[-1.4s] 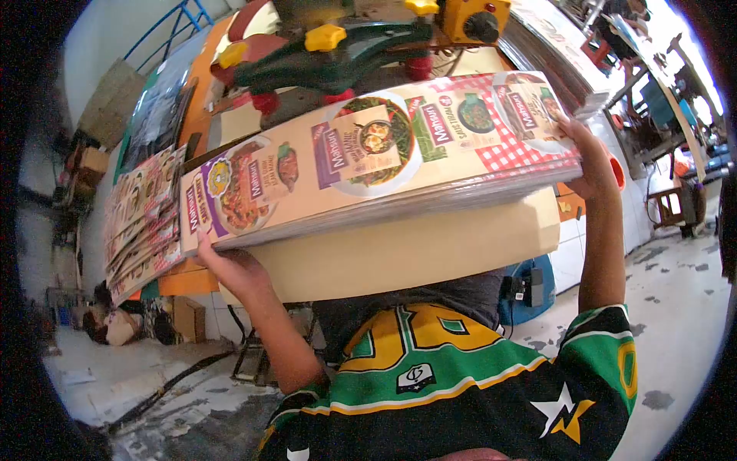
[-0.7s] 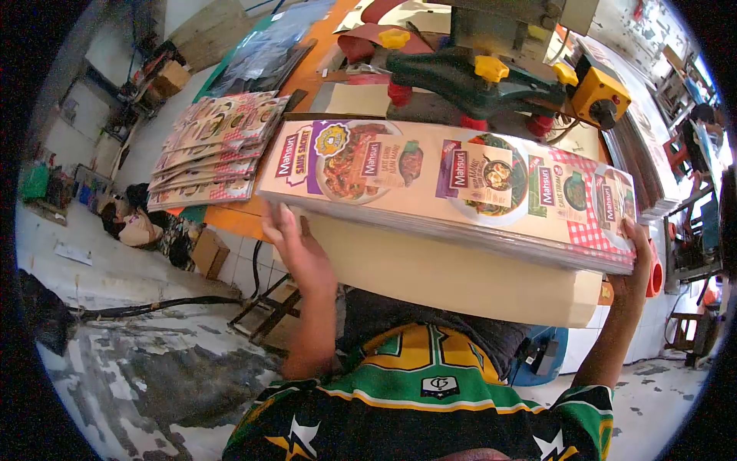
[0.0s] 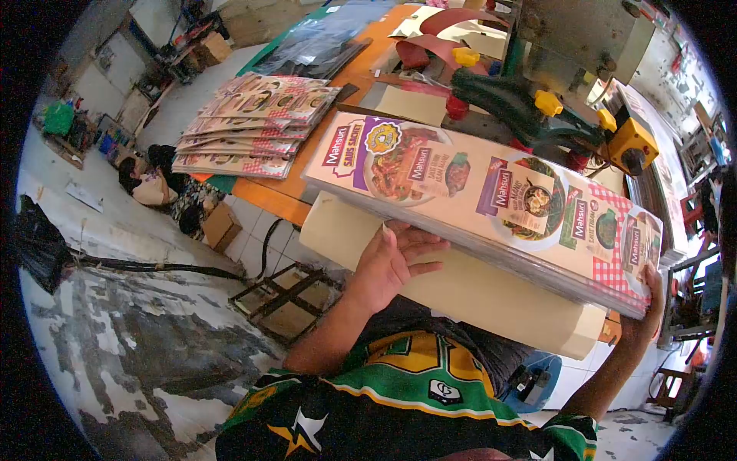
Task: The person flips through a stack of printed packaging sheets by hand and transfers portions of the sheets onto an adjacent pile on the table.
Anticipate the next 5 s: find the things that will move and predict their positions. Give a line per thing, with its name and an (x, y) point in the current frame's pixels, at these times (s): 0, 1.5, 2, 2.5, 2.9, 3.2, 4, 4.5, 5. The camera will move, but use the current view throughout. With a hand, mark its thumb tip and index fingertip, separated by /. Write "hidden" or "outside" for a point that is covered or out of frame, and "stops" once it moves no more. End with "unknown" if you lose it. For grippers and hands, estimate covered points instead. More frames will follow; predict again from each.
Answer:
bundle of printed packaging sheets: (495, 198) (428, 306) (422, 295) (418, 293) (420, 295) (415, 295) (335, 255) (289, 274) (306, 253)
right hand: (657, 280)/(646, 264) (612, 368)/(609, 343) (591, 346)/(598, 323) (587, 333)/(588, 317) (580, 341)/(585, 322) (570, 352)/(577, 332) (453, 366)/(465, 313) (402, 371)/(405, 324) (428, 353)/(433, 296)

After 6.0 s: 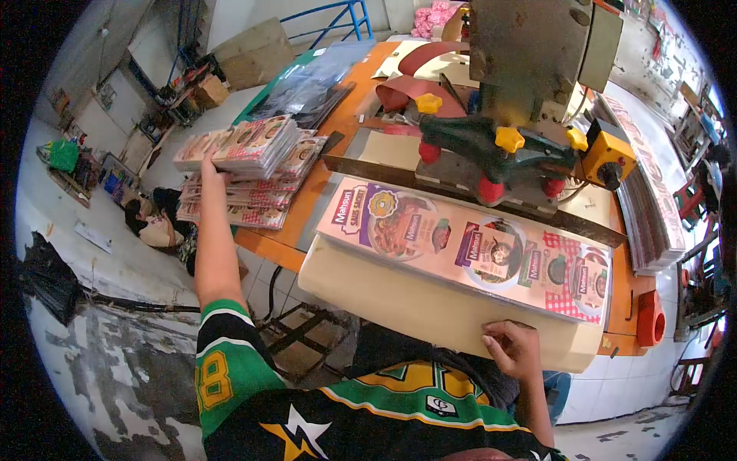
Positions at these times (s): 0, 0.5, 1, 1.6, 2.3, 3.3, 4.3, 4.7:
left hand: (215, 144)/(223, 145) (224, 144)/(230, 145) (229, 142)/(228, 157) (236, 133)/(222, 134) (259, 148)/(256, 132) (289, 190)/(287, 178) (325, 223)/(326, 208) (329, 223)/(329, 208)
right hand: (487, 341)/(489, 333) (486, 341)/(487, 333) (488, 341)/(489, 333) (491, 338)/(492, 331) (491, 338)/(494, 331) (586, 330)/(579, 329) (599, 294)/(592, 312) (604, 299)/(596, 315)

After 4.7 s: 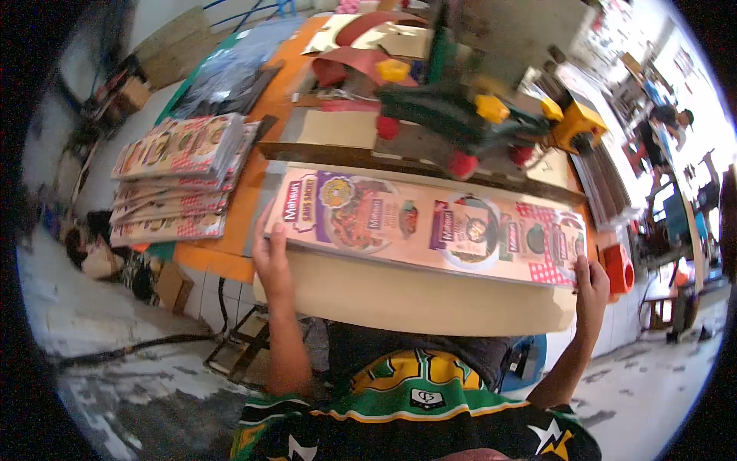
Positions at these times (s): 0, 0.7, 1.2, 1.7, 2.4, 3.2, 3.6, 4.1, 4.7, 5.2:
bundle of printed packaging sheets: (428, 225) (444, 241) (442, 246) (446, 265) (455, 266) (404, 267) (344, 227) (300, 236) (162, 131) (171, 141)
left hand: (280, 223)/(275, 205) (281, 209)/(278, 195) (267, 219)/(270, 210) (281, 241)/(270, 228) (286, 244)/(276, 223) (231, 226)/(226, 212) (91, 251)/(138, 191) (260, 248)/(247, 230) (122, 135)/(129, 137) (140, 143)/(145, 142)
right hand: (582, 257)/(575, 273) (574, 257)/(559, 263) (566, 263)/(555, 261) (562, 292)/(563, 274) (569, 280)/(578, 251) (552, 309)/(552, 283) (518, 292)/(500, 275) (461, 305)/(448, 268) (478, 306)/(476, 297) (480, 297)/(478, 295)

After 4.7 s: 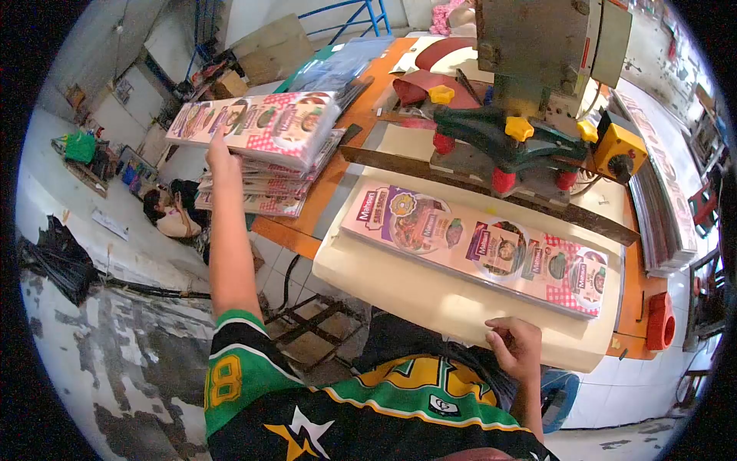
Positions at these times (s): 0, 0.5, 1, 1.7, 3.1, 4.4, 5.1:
bundle of printed packaging sheets: (253, 127) (264, 134) (259, 132) (259, 134) (258, 132) (271, 135) (271, 135)
bundle of printed packaging sheets: (474, 244) (474, 244) (474, 244) (474, 244) (474, 244) (488, 262) (490, 276)
left hand: (217, 125)/(224, 127) (234, 131)/(239, 131) (234, 128)/(240, 131) (236, 131)/(234, 139) (233, 139)/(226, 142) (367, 224)/(354, 208) (344, 236)/(334, 212)
right hand: (491, 335)/(493, 327) (497, 328)/(495, 326) (498, 330)/(497, 325) (500, 329)/(499, 326) (495, 338)/(495, 333) (601, 287)/(598, 293) (584, 333)/(603, 310)

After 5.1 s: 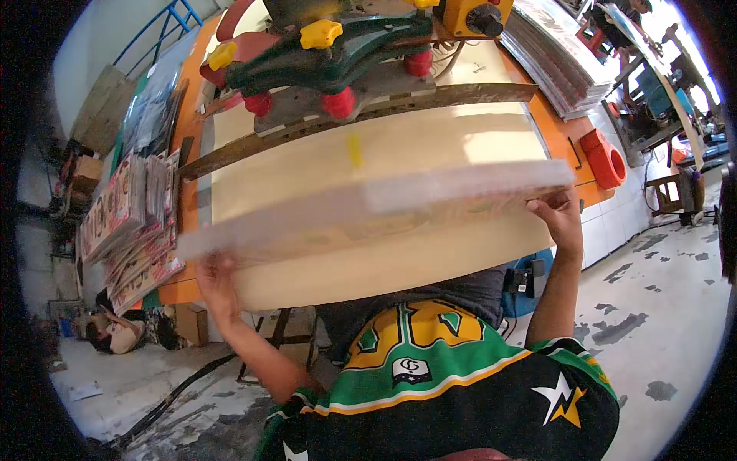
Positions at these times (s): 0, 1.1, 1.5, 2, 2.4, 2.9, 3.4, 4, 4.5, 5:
bundle of printed packaging sheets: (374, 210) (377, 216) (380, 207) (377, 216) (371, 238) (261, 219) (202, 267) (88, 210) (108, 205) (108, 203)
left hand: (226, 254)/(205, 237) (208, 261)/(207, 234) (215, 251)/(210, 239) (201, 256)/(207, 244) (209, 249)/(207, 242) (169, 378)/(156, 295) (135, 313)/(130, 292) (68, 239)/(70, 233) (80, 227)/(83, 224) (83, 229)/(83, 226)
right hand: (529, 202)/(535, 168) (546, 182)/(529, 154) (543, 184)/(527, 156) (541, 176)/(532, 170) (536, 230)/(518, 208) (497, 232)/(478, 203) (381, 292)/(362, 246) (397, 280)/(382, 270) (395, 271)/(382, 266) (396, 272)/(383, 268)

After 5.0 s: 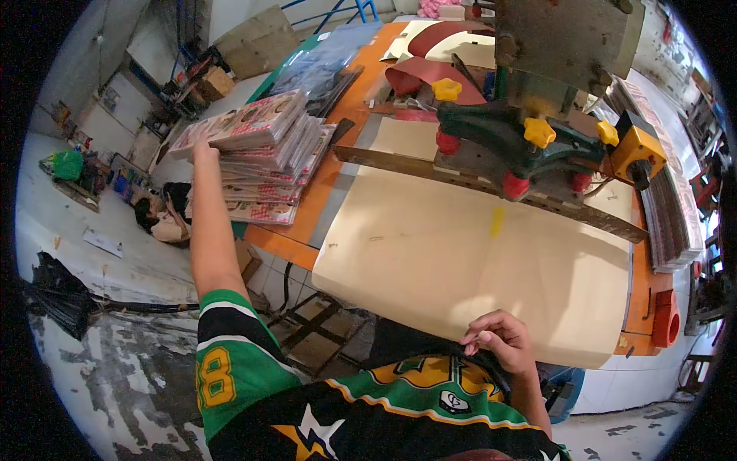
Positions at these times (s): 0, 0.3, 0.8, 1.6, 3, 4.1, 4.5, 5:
left hand: (204, 130)/(204, 127) (203, 129)/(200, 128) (206, 128)/(202, 134) (214, 133)/(206, 144) (218, 145)/(197, 153) (386, 256)/(380, 227) (390, 256)/(392, 235) (394, 258)/(398, 241)
right hand: (483, 335)/(476, 326) (483, 335)/(476, 328) (483, 335)/(475, 328) (482, 333)/(475, 326) (484, 335)/(476, 328) (710, 258)/(709, 253) (704, 239)/(704, 247) (705, 239)/(702, 250)

